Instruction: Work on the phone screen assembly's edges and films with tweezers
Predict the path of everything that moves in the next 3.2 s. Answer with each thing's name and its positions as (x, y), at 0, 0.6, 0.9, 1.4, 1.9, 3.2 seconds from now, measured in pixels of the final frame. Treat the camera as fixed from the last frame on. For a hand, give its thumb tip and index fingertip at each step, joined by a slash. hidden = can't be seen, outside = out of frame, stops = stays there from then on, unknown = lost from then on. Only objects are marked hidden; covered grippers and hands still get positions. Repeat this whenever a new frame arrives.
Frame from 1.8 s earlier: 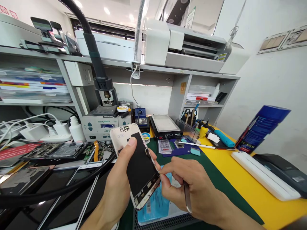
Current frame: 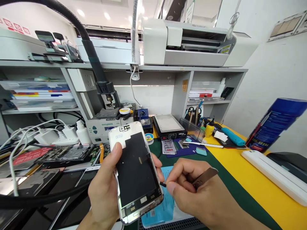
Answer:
phone screen assembly: (135, 171) (144, 169) (145, 171) (143, 169) (142, 173) (146, 144)
metal tweezers: (198, 181) (196, 201) (183, 215) (189, 213) (183, 176) (199, 153)
left hand: (124, 142)/(157, 154) (139, 143)/(161, 160) (144, 146)/(162, 160) (136, 142)/(160, 161) (139, 149)/(161, 162) (155, 149)/(165, 163)
right hand: (169, 188)/(174, 193) (173, 178)/(167, 182) (165, 184)/(159, 182) (174, 188)/(157, 179) (154, 179)/(175, 195) (198, 137)/(184, 152)

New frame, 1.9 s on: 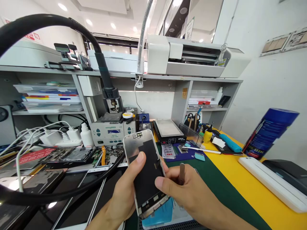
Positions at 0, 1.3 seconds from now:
phone screen assembly: (145, 172) (148, 146)
metal tweezers: (182, 177) (197, 156)
left hand: (143, 151)/(163, 163) (157, 151)/(165, 164)
right hand: (156, 178)/(174, 194) (196, 141)/(183, 155)

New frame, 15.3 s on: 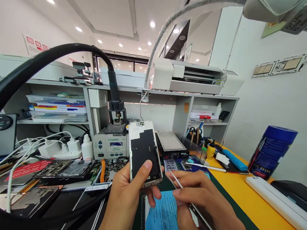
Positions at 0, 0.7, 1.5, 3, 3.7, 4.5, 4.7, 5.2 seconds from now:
phone screen assembly: (144, 153) (142, 153) (145, 151) (166, 175) (167, 183) (164, 191) stops
metal tweezers: (190, 204) (202, 179) (200, 162) (207, 158) (217, 165) (211, 191) (208, 191) (205, 193)
left hand: (152, 163)/(157, 171) (145, 159)/(152, 160) (152, 163)/(152, 158) (170, 183)/(176, 179) (159, 156)/(186, 177) (150, 174)/(155, 163) (144, 173)/(149, 162) (140, 163)/(150, 154)
right hand: (181, 196)/(175, 200) (178, 167)/(174, 157) (184, 153)/(176, 153) (186, 149)/(179, 153) (187, 150)/(181, 155) (185, 171)/(179, 165) (183, 173)/(177, 165) (181, 175)/(176, 164)

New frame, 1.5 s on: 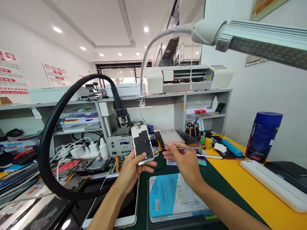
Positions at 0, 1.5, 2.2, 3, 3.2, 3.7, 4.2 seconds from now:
phone screen assembly: (142, 144) (158, 160) (160, 165) (159, 172) (159, 172) (159, 171) (158, 168)
metal tweezers: (182, 148) (185, 144) (193, 148) (180, 162) (179, 163) (177, 163) (176, 164)
left hand: (148, 152)/(149, 149) (160, 164)/(167, 162) (153, 147)/(174, 160) (148, 161)/(153, 153) (144, 160)/(148, 153) (140, 154)/(148, 147) (149, 149)/(163, 148)
right hand: (169, 142)/(167, 143) (170, 139)/(167, 143) (171, 140)/(169, 144) (167, 153)/(161, 149) (166, 155)/(160, 150) (165, 156)/(159, 148) (167, 158)/(159, 151)

